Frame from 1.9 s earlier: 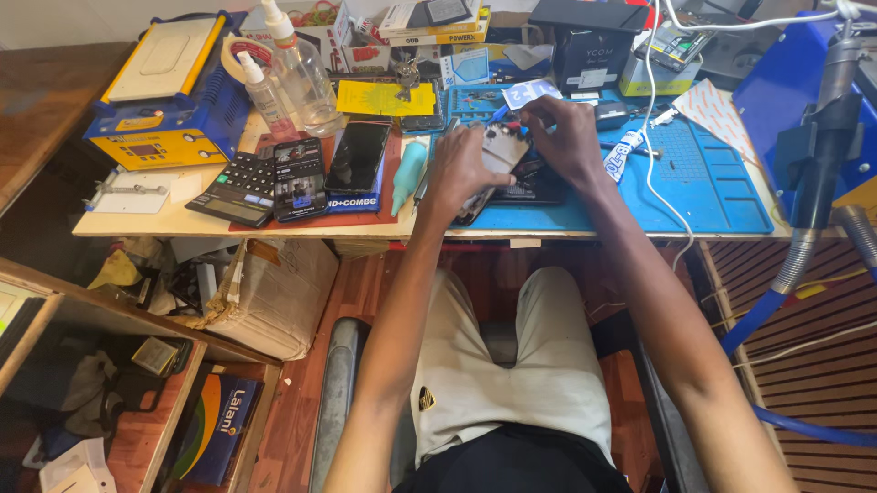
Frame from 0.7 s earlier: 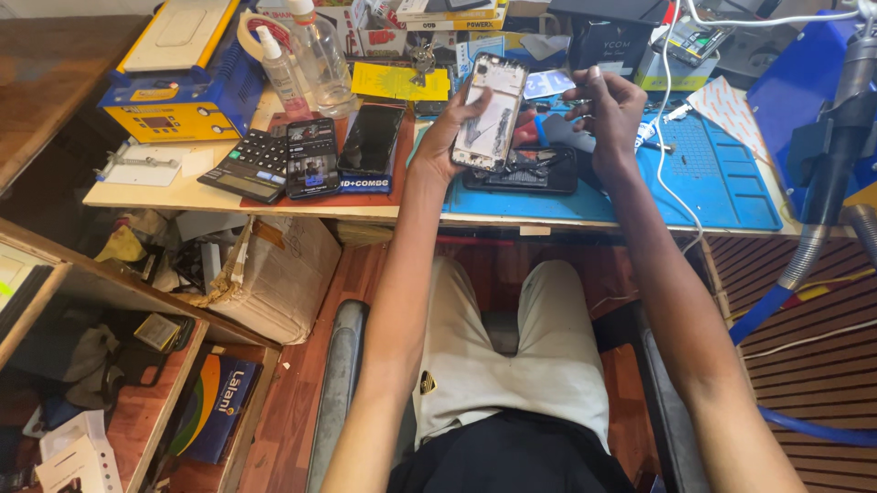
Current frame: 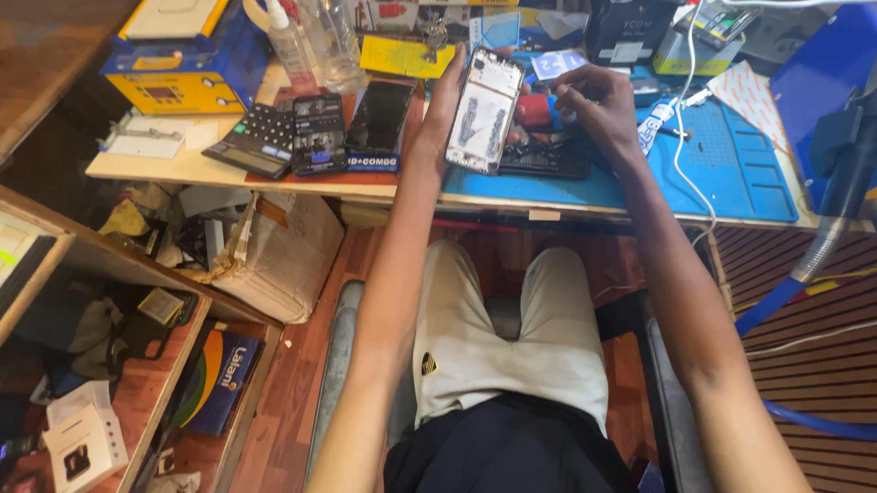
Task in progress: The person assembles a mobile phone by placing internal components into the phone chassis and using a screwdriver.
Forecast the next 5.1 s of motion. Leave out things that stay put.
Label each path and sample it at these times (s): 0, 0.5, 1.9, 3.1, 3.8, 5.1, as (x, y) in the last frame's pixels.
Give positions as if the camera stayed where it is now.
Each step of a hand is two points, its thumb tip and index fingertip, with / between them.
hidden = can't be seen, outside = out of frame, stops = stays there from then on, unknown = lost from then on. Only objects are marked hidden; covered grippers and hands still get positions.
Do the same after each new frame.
silver phone chassis: (484, 112) (483, 116) (467, 103) (477, 110) (452, 98) (473, 114)
phone motherboard: hidden hidden hidden (551, 78) (576, 71) (511, 59)
left hand: (456, 47)/(510, 53) (451, 54)/(508, 61) (429, 63)/(474, 33) (438, 64)/(481, 34) (397, 70)/(432, 35) (420, 56)/(491, 53)
right hand: (564, 95)/(556, 89) (573, 92)/(561, 92) (554, 113)/(541, 97) (579, 69)/(570, 74) (606, 54)/(599, 52) (563, 88)/(558, 81)

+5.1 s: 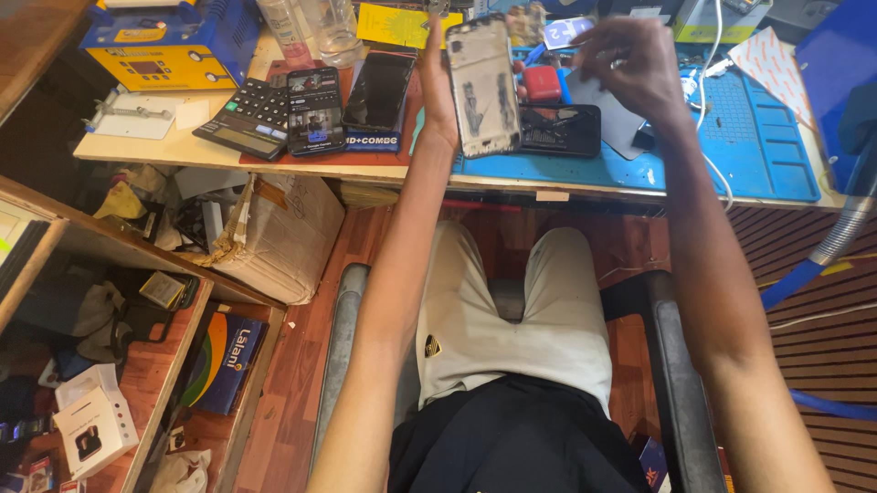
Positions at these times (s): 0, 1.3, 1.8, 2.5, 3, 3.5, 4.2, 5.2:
silver phone chassis: (482, 88) (466, 79) (461, 76) (462, 76) (461, 75) (462, 77) (488, 89) (523, 102)
phone motherboard: (525, 25) hidden hidden hidden hidden hidden (540, 35) (533, 55)
black phone battery: (545, 129) (545, 129) (537, 131) (557, 122) (592, 70) (577, 102) (569, 129) (569, 129)
left hand: (424, 23)/(503, 18) (402, 34)/(469, 20) (396, 40)/(457, 18) (397, 37)/(459, 17) (396, 36)/(456, 16) (397, 35)/(457, 18) (438, 22)/(518, 27) (495, 30)/(552, 41)
right hand: (582, 57)/(576, 49) (588, 113)/(593, 94) (567, 151)/(509, 110) (549, 124)/(532, 85) (599, 52)/(610, 39) (573, 104)/(560, 64) (579, 23)/(572, 21) (550, 71)/(559, 42)

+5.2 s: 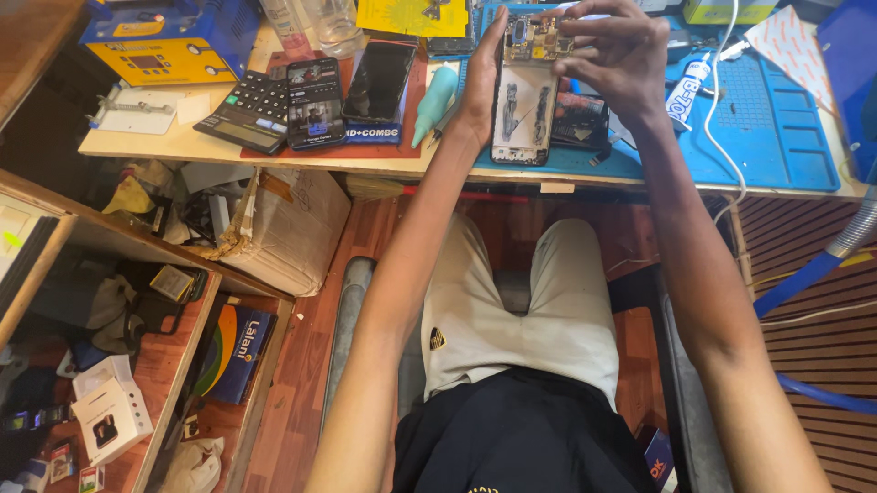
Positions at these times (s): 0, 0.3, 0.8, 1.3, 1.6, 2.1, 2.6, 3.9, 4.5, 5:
left hand: (497, 13)/(557, 24) (497, 15)/(551, 20) (495, 13)/(553, 31) (531, 38)/(544, 32) (531, 39)/(538, 26) (527, 41)/(545, 17) (508, 27)/(544, 11) (507, 35)/(553, 36) (509, 42)/(549, 18) (526, 39)/(550, 17)
right hand: (555, 56)/(565, 24) (547, 65)/(555, 32) (545, 64)/(554, 34) (541, 74)/(551, 41) (565, 49)/(559, 33) (567, 47)/(567, 16) (551, 63)/(562, 20) (549, 67)/(556, 43) (554, 55)/(558, 37) (562, 54)/(562, 24)

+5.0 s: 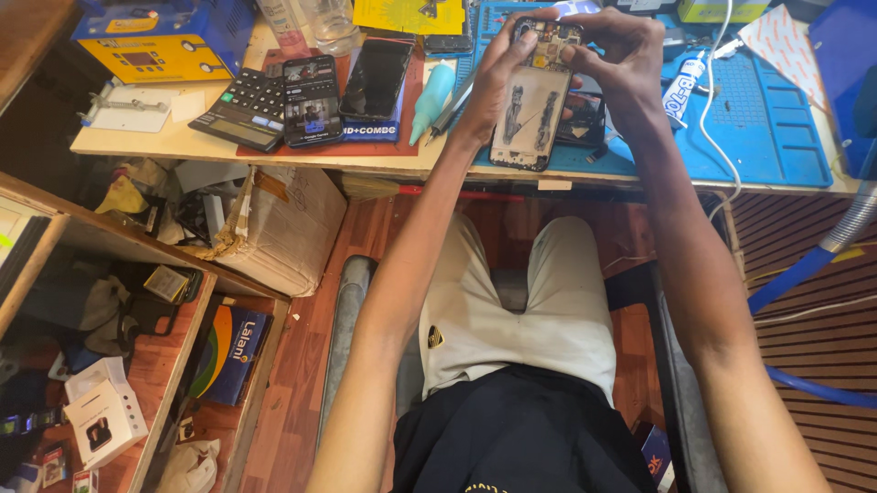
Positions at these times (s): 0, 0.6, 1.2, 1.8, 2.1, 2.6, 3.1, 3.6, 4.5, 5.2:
silver phone chassis: (534, 96) (493, 66) (479, 59) (484, 59) (479, 51) (485, 62) (483, 59) (494, 68) (505, 84) (474, 61)
phone motherboard: (548, 45) (478, 19) (454, 20) hidden hidden hidden hidden (494, 27) (505, 38) (479, 32)
small black circuit strip: hidden hidden hidden hidden hidden hidden hidden (561, 98) (562, 68) (532, 105)
left hand: (529, 38)/(553, 17) (452, 18)/(499, 4) (415, 18)/outside (422, 22)/(475, 14) (412, 15)/(446, 7) (435, 19)/(488, 12) (430, 17)/(492, 13) (477, 22)/(526, 31) (534, 73)/(538, 38) (424, 18)/(481, 10)
right hand: (564, 54)/(564, 24) outside/(616, 20) (582, 82)/(585, 72) (568, 423)/(550, 390) (620, 276)/(604, 263) (568, 96)/(561, 83) (573, 113)/(563, 97) (581, 99)/(578, 83) (611, 39)/(600, 37) (555, 97)/(554, 85)

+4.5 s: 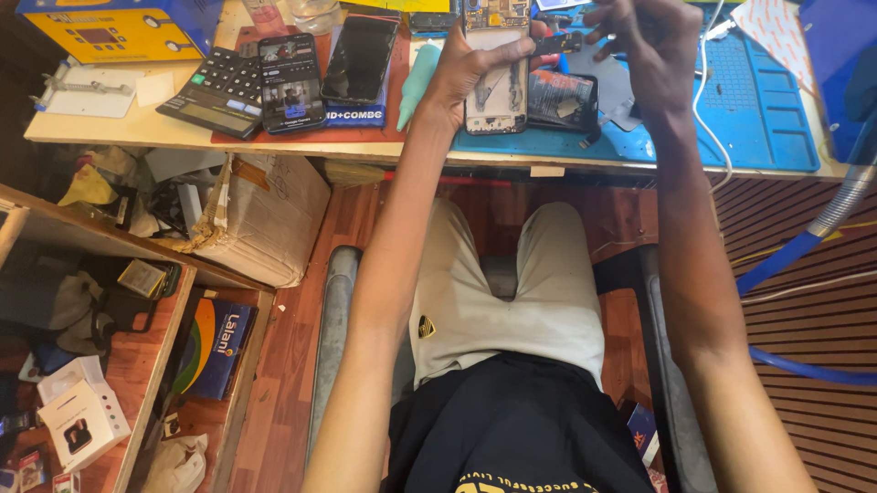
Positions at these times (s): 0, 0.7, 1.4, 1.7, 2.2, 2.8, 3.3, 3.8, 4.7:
silver phone chassis: (496, 63) (464, 38) (467, 39) (468, 39) (465, 37) (466, 35) (476, 28) (472, 30) (485, 36)
phone motherboard: (496, 14) (468, 7) (441, 1) outside (440, 1) outside outside outside outside
black phone battery: (560, 100) (560, 100) (560, 100) (556, 94) (587, 30) (610, 68) (614, 71) (622, 78) (622, 78)
small black circuit strip: (556, 45) (524, 86) hidden hidden hidden hidden hidden hidden hidden
left hand: (528, 51)/(531, 14) outside outside outside outside outside outside outside outside
right hand: (608, 14)/(597, 12) (549, 77)/(547, 64) (545, 94)/(554, 68) (550, 93)/(561, 54) (607, 7)/outside (614, 44)/(626, 20) (568, 66)/(558, 51) (541, 100)/(534, 84) (544, 82)/(549, 69)

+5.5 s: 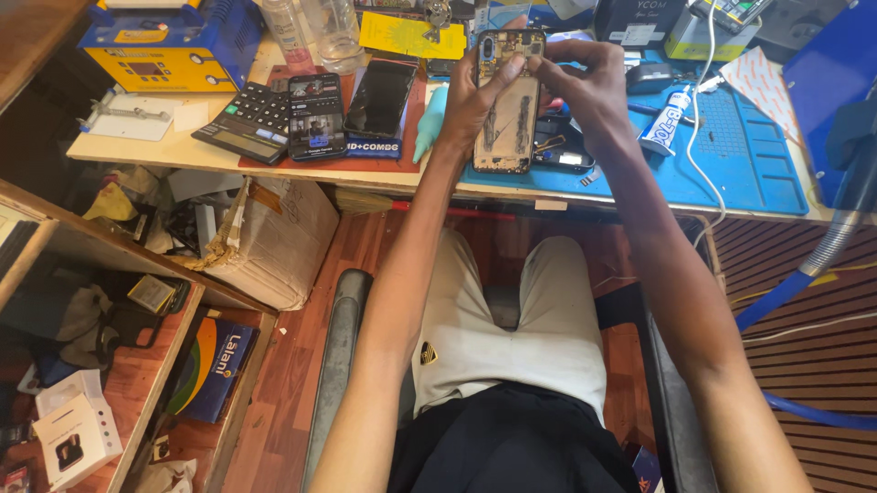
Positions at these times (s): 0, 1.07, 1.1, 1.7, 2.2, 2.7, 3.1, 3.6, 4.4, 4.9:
phone motherboard: (513, 52) (519, 60) (521, 55) (522, 58) (517, 61) (515, 64) stops
tiny camera module: (533, 63) (539, 36) (544, 32) (558, 42) (518, 55) (512, 50) hidden hidden hidden hidden
left hand: (522, 61)/(522, 16) (528, 72)/(526, 15) (527, 70)/(527, 16) (529, 70)/(534, 51) (525, 82)/(527, 55) (487, 39)/(526, 53) (510, 47)/(524, 61) stops
right hand: (535, 63)/(535, 57) (553, 40)/(547, 26) (557, 36)/(552, 22) (564, 56)/(567, 27) (532, 62)/(526, 47) (527, 61)/(518, 48) (542, 57)/(527, 46) (556, 46)/(546, 39) (546, 55)/(539, 44) (541, 55)/(539, 42)

